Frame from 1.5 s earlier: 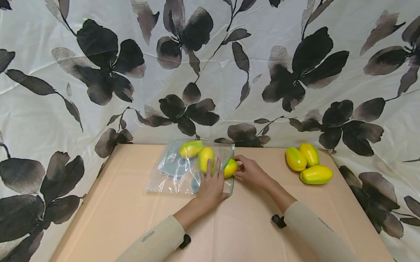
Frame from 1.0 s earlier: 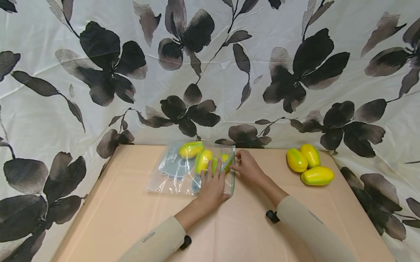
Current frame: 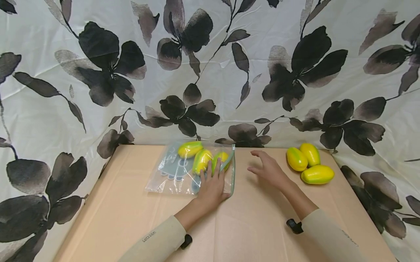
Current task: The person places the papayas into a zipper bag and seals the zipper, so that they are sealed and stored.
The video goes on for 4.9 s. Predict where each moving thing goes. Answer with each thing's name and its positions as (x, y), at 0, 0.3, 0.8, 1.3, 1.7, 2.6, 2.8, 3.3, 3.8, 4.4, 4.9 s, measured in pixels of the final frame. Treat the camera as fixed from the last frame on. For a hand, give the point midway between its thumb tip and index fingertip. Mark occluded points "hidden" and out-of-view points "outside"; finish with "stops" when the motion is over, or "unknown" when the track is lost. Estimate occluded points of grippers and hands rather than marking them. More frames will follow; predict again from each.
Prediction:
yellow-green papaya: (318, 175) (318, 175) (318, 175) (316, 174) (316, 175) (304, 174) (296, 172) (271, 170) (247, 173) (234, 177) (231, 178)
right hand: (249, 160) (267, 162) (304, 165) (315, 174) (320, 177) (306, 176) (298, 174) (272, 171) (248, 173) (234, 177) (235, 177)

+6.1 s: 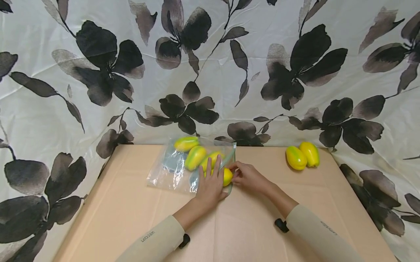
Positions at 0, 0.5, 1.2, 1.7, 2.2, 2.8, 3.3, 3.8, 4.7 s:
yellow-green papaya: (224, 176) (194, 182) stops
yellow-green papaya: (295, 158) (295, 158) (295, 158) (292, 156) (291, 157) (287, 157) (268, 162) (247, 170) (236, 178)
right hand: (228, 176) (235, 174) (278, 156) (293, 159) (293, 160) (289, 160) (272, 164) (251, 171) (240, 179)

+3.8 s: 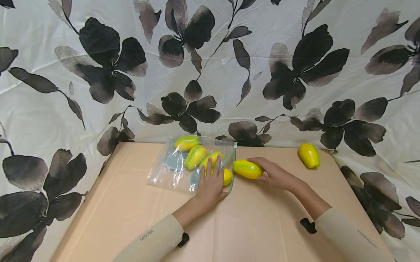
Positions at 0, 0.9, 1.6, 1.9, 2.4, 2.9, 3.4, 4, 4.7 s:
yellow-green papaya: (248, 169) (237, 177) (233, 177) (234, 176) (232, 173) (227, 170) (219, 167) (214, 165) (213, 165)
right hand: (252, 171) (240, 179) (235, 177) (236, 178) (235, 175) (231, 170) (227, 168) (226, 169) (253, 166)

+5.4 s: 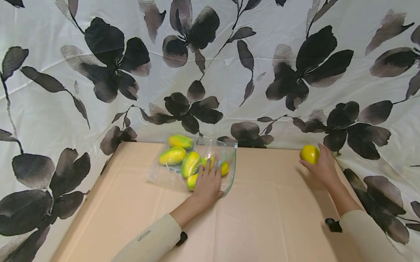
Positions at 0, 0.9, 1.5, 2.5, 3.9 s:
yellow-green papaya: (310, 155) (310, 158) (302, 158) (253, 168) (232, 167)
right hand: (311, 153) (314, 159) (305, 158) (257, 169) (233, 168)

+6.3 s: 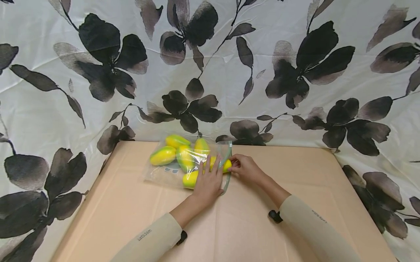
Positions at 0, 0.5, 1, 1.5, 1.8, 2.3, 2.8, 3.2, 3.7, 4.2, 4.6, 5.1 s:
left hand: (222, 177) (221, 178) (221, 180) (223, 180) (222, 181) (222, 181) (223, 181) (224, 181) (221, 172) (217, 145) (226, 136) (228, 140)
right hand: (226, 166) (227, 167) (229, 163) (232, 161) (233, 159) (235, 151) (231, 149) (231, 149) (231, 147) stops

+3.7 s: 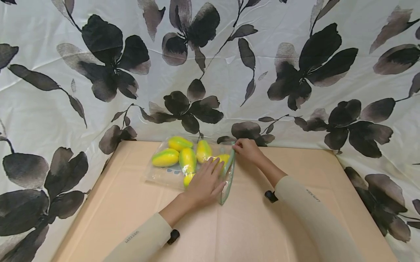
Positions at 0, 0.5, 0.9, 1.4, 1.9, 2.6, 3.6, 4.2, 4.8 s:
left hand: (223, 172) (218, 146) (228, 136) (229, 141) (228, 141) (231, 140) (235, 143) (234, 142) (232, 142)
right hand: (233, 148) (231, 148) (231, 147) (230, 146) (230, 149) (233, 158) (237, 164) (235, 162) (233, 161)

